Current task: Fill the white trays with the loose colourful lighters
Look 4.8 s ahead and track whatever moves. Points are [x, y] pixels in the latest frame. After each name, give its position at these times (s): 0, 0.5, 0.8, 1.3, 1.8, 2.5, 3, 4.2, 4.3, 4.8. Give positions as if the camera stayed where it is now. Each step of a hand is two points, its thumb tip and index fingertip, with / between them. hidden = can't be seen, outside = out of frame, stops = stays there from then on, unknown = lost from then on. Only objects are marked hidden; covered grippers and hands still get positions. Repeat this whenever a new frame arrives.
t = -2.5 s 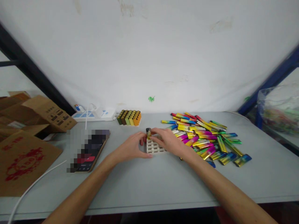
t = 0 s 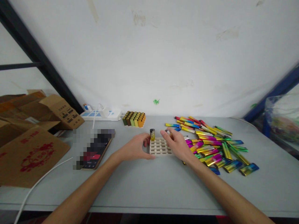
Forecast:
gold lighter: [169, 134] [157, 136] [155, 138] [153, 137] [153, 137] [153, 137] [153, 137] [153, 137] [153, 137] hidden
gold lighter: hidden hidden hidden hidden [187, 130] [188, 121] [180, 124] [161, 139] [160, 139] [154, 141]
right hand: [160, 132]/[165, 139] [156, 135]/[156, 136] [155, 137]/[154, 138] [161, 134]/[164, 133] [189, 131]/[190, 131] [188, 123]/[189, 123] [180, 122]/[180, 122] [159, 134]/[160, 134] [157, 135]/[159, 136] [153, 141]/[153, 140]

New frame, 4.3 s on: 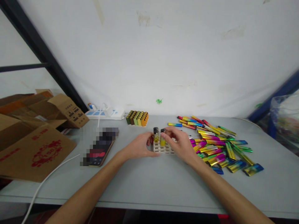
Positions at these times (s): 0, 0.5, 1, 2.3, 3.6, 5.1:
gold lighter: [163, 138] [157, 140] [156, 139] [156, 139] [156, 139] hidden
gold lighter: hidden hidden hidden [179, 123] [174, 132] [157, 142]
right hand: [161, 134]/[162, 135] [156, 140]/[156, 139] [181, 128]/[179, 129] [183, 121]/[182, 121] [172, 125]/[171, 138] [168, 135]/[169, 134]

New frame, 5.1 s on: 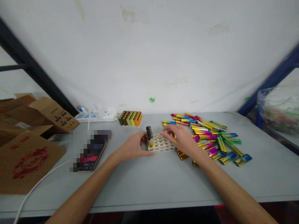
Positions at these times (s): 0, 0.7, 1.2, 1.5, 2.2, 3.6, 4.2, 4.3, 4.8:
gold lighter: hidden [178, 133] [181, 125] [172, 127] [164, 132] [150, 143] stops
right hand: [161, 134]/[163, 132] [181, 133]/[183, 132] [179, 118]/[177, 120] [169, 123]/[173, 132] [165, 129]/[166, 132] [147, 150]/[155, 147] [203, 126]/[202, 127] [200, 127]/[200, 126] [195, 130]/[197, 130]

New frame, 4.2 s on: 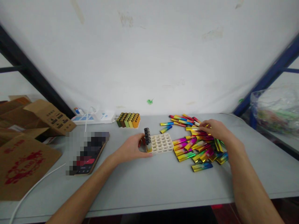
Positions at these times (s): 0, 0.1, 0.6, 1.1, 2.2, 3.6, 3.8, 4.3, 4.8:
white slotted tray: [160, 143] [160, 143] [160, 143] [160, 143] [159, 144] [160, 149] [159, 145] stops
gold lighter: [193, 129] [193, 129] [191, 129] [181, 126] [169, 133] [154, 136] [152, 133] stops
gold lighter: hidden hidden hidden hidden hidden hidden hidden [204, 123] [196, 119]
right hand: [200, 127]/[199, 128] [197, 128]/[197, 127] [192, 131]/[194, 131] [180, 124]/[182, 127] [163, 133]/[171, 141] [156, 138]/[154, 135] [178, 125]/[177, 126] [199, 121]/[199, 121] [190, 121]/[196, 120]

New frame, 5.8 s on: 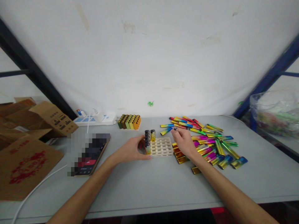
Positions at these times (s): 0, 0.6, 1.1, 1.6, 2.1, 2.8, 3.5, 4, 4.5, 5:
gold lighter: [175, 131] [163, 138] [154, 140] [152, 137] stops
gold lighter: hidden hidden hidden hidden hidden hidden hidden [220, 130] [217, 120] [173, 121]
right hand: [170, 128]/[177, 139] [162, 133]/[162, 136] [156, 139]/[155, 140] [161, 140]/[160, 135] [168, 154]/[162, 133] [167, 154]/[162, 133] [199, 116]/[198, 117] [214, 131]/[215, 132] [214, 121]/[216, 124] [171, 116]/[170, 119]

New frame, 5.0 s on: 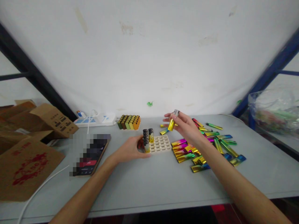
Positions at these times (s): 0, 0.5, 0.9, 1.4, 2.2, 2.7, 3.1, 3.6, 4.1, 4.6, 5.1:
gold lighter: [173, 121] [166, 128] [169, 135] [166, 134] [155, 139] [153, 141] stops
gold lighter: hidden hidden hidden hidden hidden hidden hidden hidden [209, 129] [184, 115] [166, 130]
right hand: [171, 116]/[169, 119] [163, 128]/[165, 134] [167, 127]/[171, 141] [165, 126]/[164, 140] [155, 137]/[157, 139] [153, 142]/[154, 142] [180, 121]/[180, 124] [214, 122]/[214, 123] [205, 128]/[208, 129] [183, 111]/[181, 114] [163, 128]/[166, 134]

